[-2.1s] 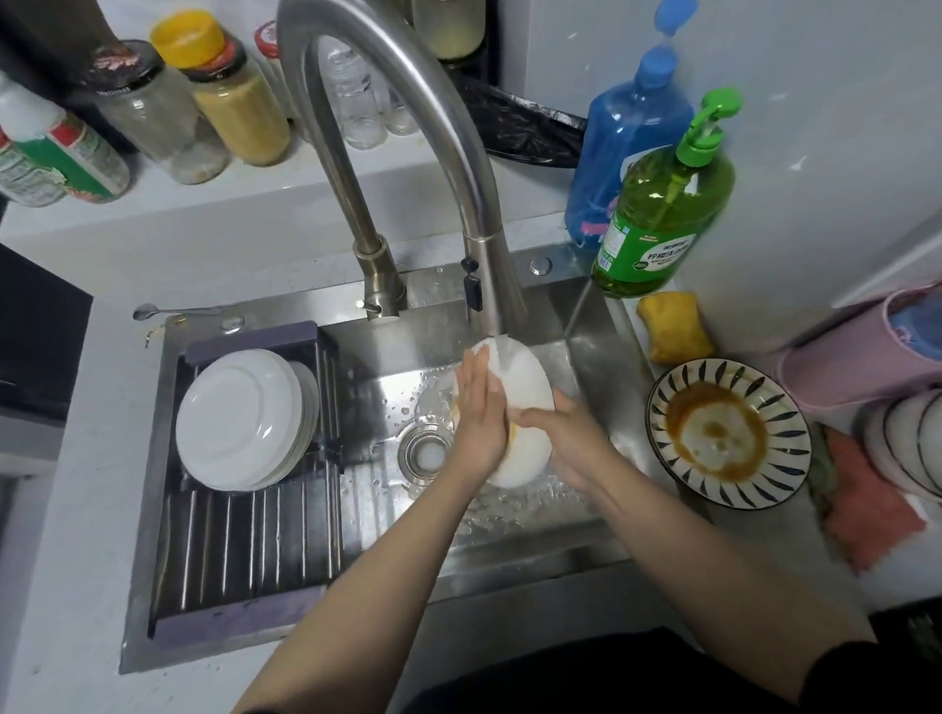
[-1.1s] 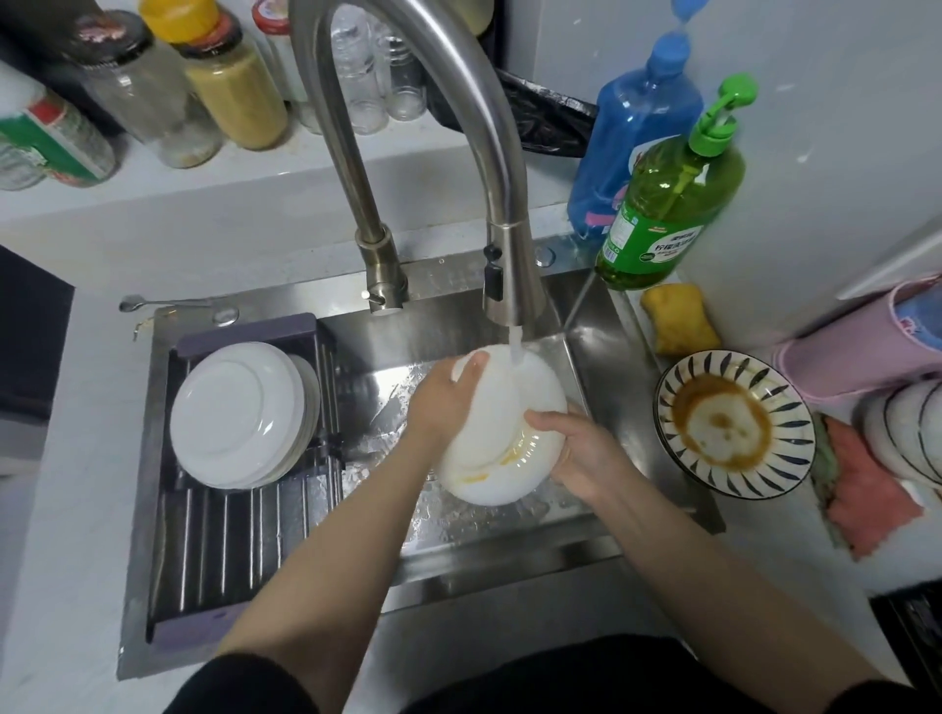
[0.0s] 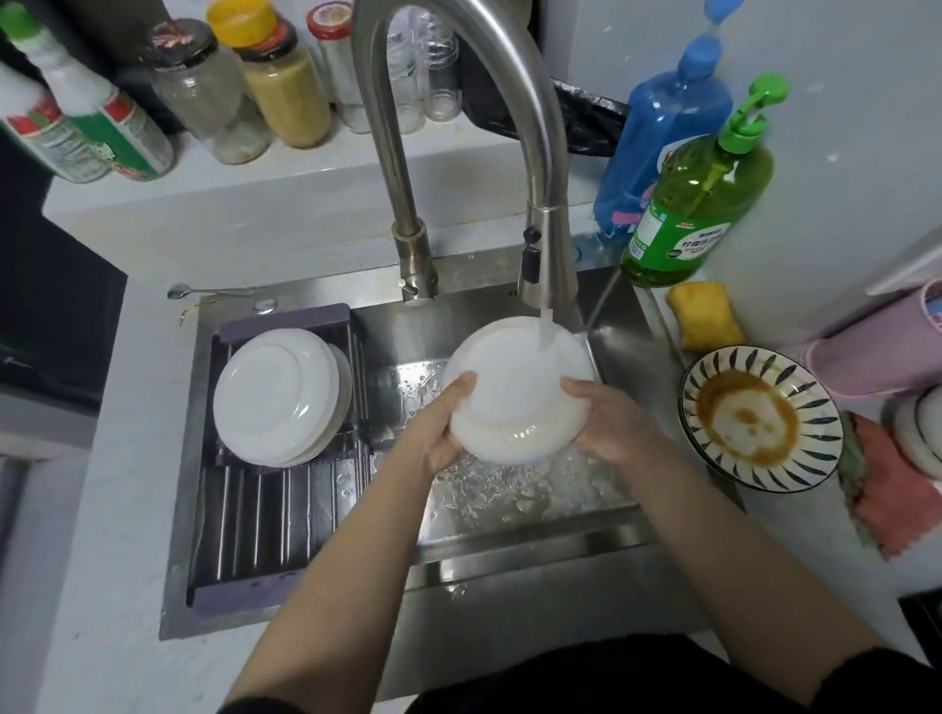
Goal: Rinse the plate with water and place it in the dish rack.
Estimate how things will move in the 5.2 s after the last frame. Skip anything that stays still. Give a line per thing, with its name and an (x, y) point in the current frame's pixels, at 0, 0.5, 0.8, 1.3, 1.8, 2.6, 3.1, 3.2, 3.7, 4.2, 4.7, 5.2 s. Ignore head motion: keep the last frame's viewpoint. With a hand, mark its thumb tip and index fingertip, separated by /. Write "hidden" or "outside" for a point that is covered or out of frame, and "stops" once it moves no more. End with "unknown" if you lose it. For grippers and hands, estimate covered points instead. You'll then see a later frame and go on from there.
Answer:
white plate with thin dark rim: (517, 390) (496, 392) (495, 405) (542, 415) (541, 400) (470, 403) (369, 397) (361, 375) (286, 368) (277, 392) stops
left hand: (478, 372)/(483, 383) (490, 403)/(474, 399) (477, 414)/(466, 403) (522, 359)/(519, 334) (509, 337)/(534, 370) (406, 380)/(426, 384) (284, 332)/(327, 360) (254, 317)/(310, 342) (226, 371)/(232, 362) (222, 398)/(224, 394) (248, 404)/(234, 398) (431, 420)/(422, 404)
right hand: (549, 385)/(536, 375) (547, 378)/(571, 379) (519, 388)/(553, 389) (559, 414)/(559, 390) (542, 417)/(561, 377) (486, 443)/(461, 439) (421, 447)/(411, 422) (389, 430)/(385, 411) (320, 348)/(316, 350) (313, 363)/(318, 357) (326, 376)/(337, 366) (481, 409)/(472, 401)

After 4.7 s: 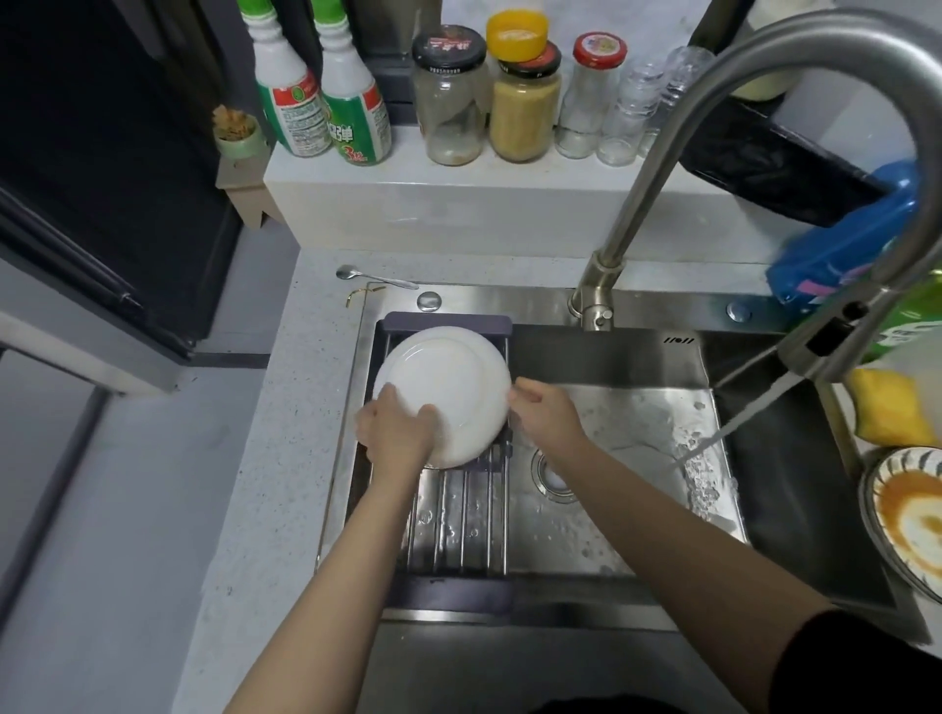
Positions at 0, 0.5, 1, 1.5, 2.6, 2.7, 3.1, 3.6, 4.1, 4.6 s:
white plate with blue petal pattern: (916, 523) (916, 523) (916, 523) (919, 525) (924, 472) (881, 454) (725, 438) (668, 436) (673, 447) (688, 457)
left hand: (435, 403)/(405, 391) (629, 463)/(609, 442) (896, 536)/(874, 517) (890, 531)/(899, 536) (886, 496)/(888, 497) (854, 488)/(851, 486) (705, 414)/(723, 425) (678, 394)/(666, 406) (648, 404)/(647, 435) (650, 417)/(659, 430)
right hand: (512, 391)/(513, 382) (684, 464)/(676, 453) outside outside outside outside (827, 469)/(824, 432) (702, 452)/(689, 416) (749, 498)/(714, 471) (730, 488)/(691, 459)

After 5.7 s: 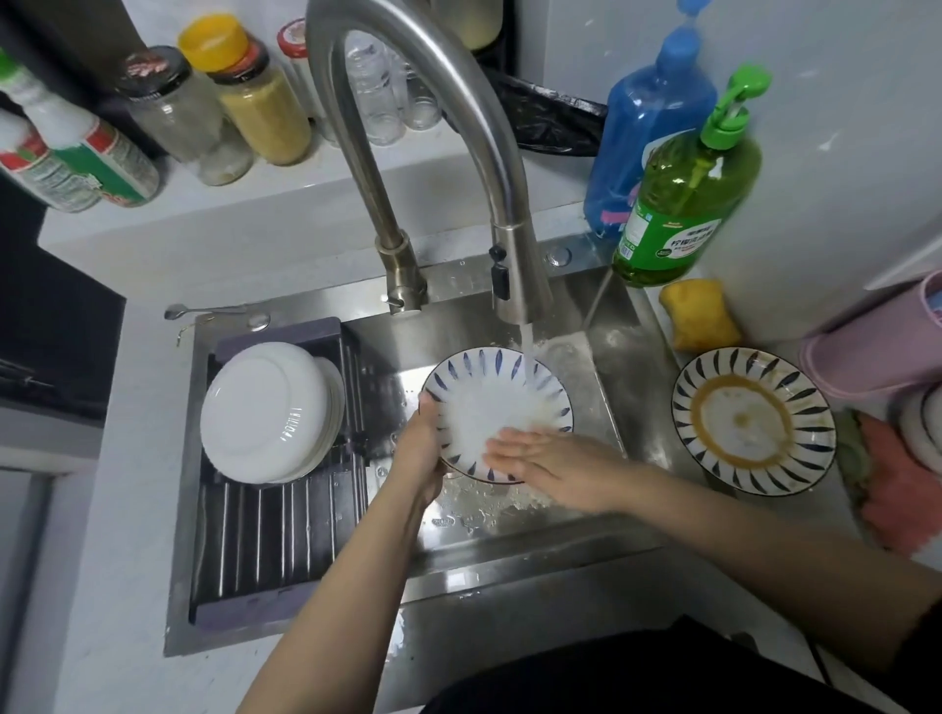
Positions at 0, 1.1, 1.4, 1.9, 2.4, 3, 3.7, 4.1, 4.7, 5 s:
white plate with blue petal pattern: (496, 414) (527, 398) (520, 401) (517, 418) (542, 397) (522, 398) (513, 397) (481, 395) (434, 397) (342, 401)
left hand: (428, 390)/(462, 403) (462, 369)/(499, 390) (511, 363)/(494, 339) (486, 350)/(499, 339) (528, 350)/(529, 327) (475, 371)/(464, 375) (470, 374)/(455, 389) (469, 401)/(472, 393) (437, 407)/(420, 400) (322, 403)/(282, 396)
right hand: (505, 456)/(480, 442) (532, 459)/(509, 427) (520, 403)/(509, 382) (536, 397)/(520, 379) (558, 383)/(546, 367) (540, 391)/(540, 373) (539, 387)/(531, 376) (544, 352)/(532, 351) (473, 392)/(514, 376) (390, 389)/(416, 386)

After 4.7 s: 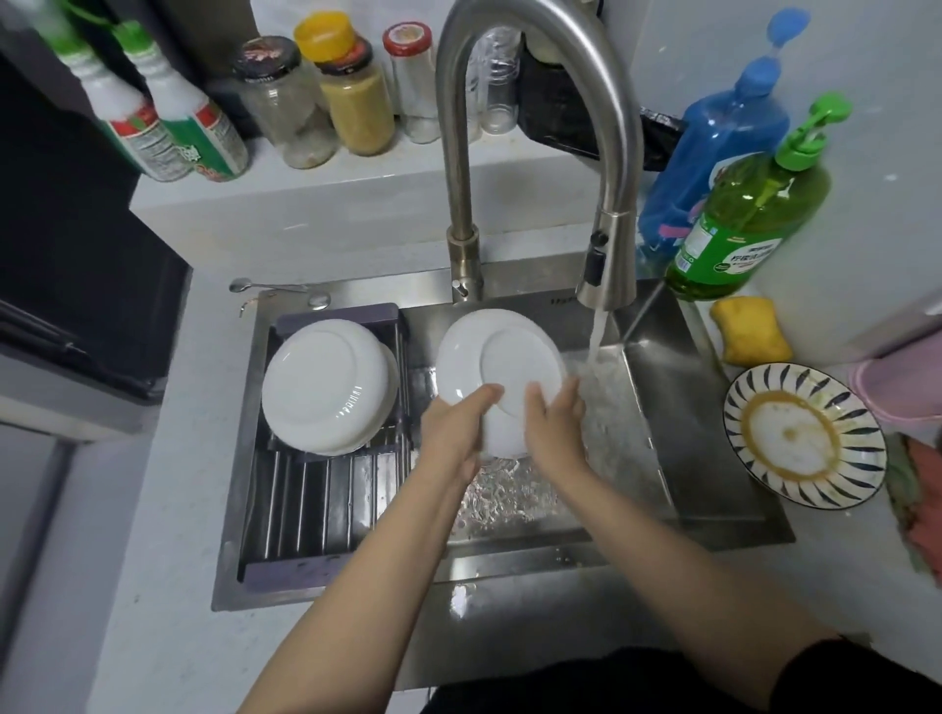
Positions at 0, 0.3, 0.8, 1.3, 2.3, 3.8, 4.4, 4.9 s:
white plate with blue petal pattern: (499, 381) (417, 376) (320, 381) stops
white plate with blue petal pattern: (804, 436) (804, 436) (804, 436) (804, 436) (804, 436) (571, 382) (542, 384) (554, 397)
left hand: (503, 391)/(480, 385) (395, 376)/(353, 367) (284, 385)/(274, 393) (287, 391)/(277, 408) (687, 408)/(700, 415) (543, 366)/(556, 368) (499, 337)/(507, 353) (506, 347)/(510, 372)
right hand: (534, 381)/(571, 372) (457, 370)/(475, 373) (338, 363)/(377, 354) (334, 365)/(377, 359) (752, 421)/(758, 409) (648, 391)/(640, 353) (606, 424)/(581, 407) (608, 411)/(582, 397)

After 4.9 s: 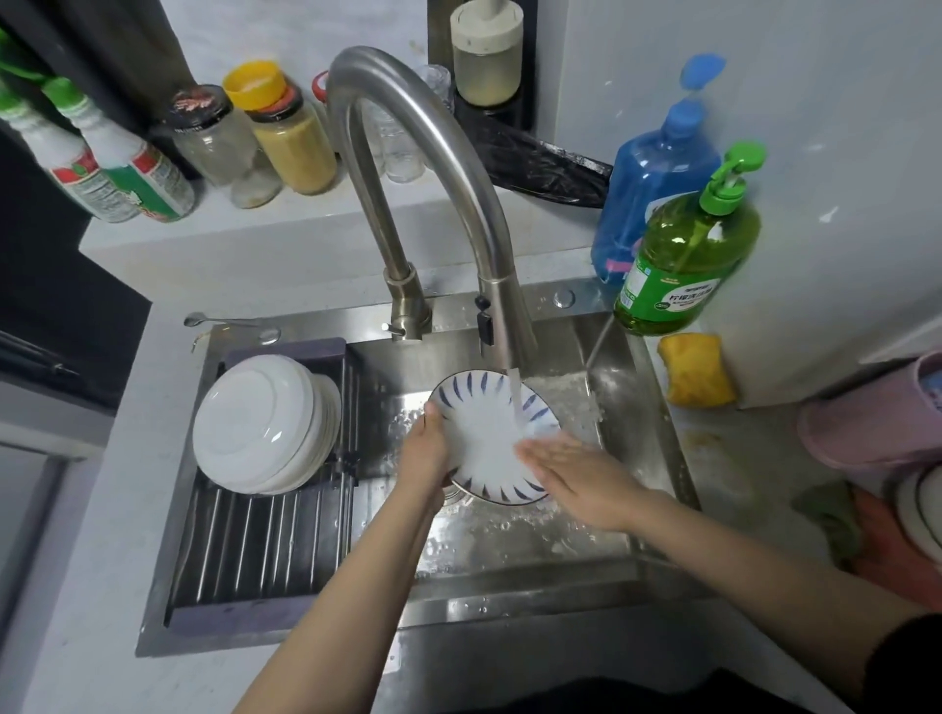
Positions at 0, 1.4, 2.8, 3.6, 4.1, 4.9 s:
white plate with blue petal pattern: (495, 436) (516, 416) (513, 401) (470, 422) (425, 445) (246, 410)
left hand: (432, 392)/(448, 412) (495, 386)/(482, 370) (471, 410)/(472, 427) (458, 434)/(437, 424) (386, 439)/(365, 434) (180, 413)/(197, 422)
right hand: (527, 462)/(514, 440) (522, 436)/(516, 413) (524, 415)/(525, 395) (509, 422)/(545, 416) (462, 446)/(470, 415) (248, 411)/(285, 377)

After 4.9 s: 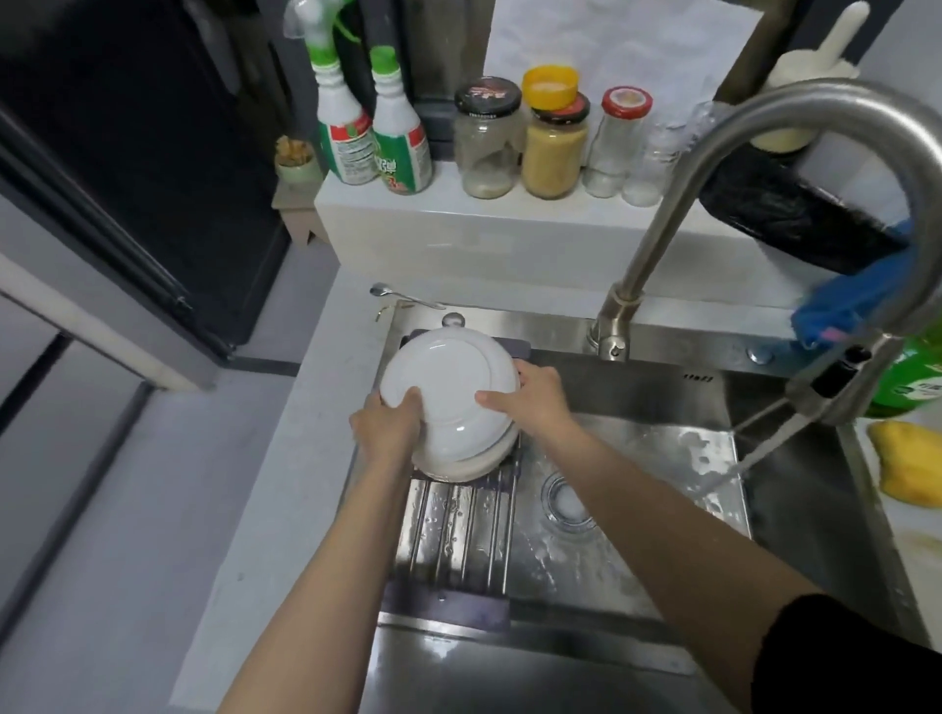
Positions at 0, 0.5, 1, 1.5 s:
left hand: (416, 384)/(398, 393) (418, 404)/(396, 401) (507, 400)/(487, 373) (611, 349)/(617, 341)
right hand: (469, 396)/(495, 370) (473, 399)/(496, 377) (554, 397)/(558, 384) (669, 390)/(660, 374)

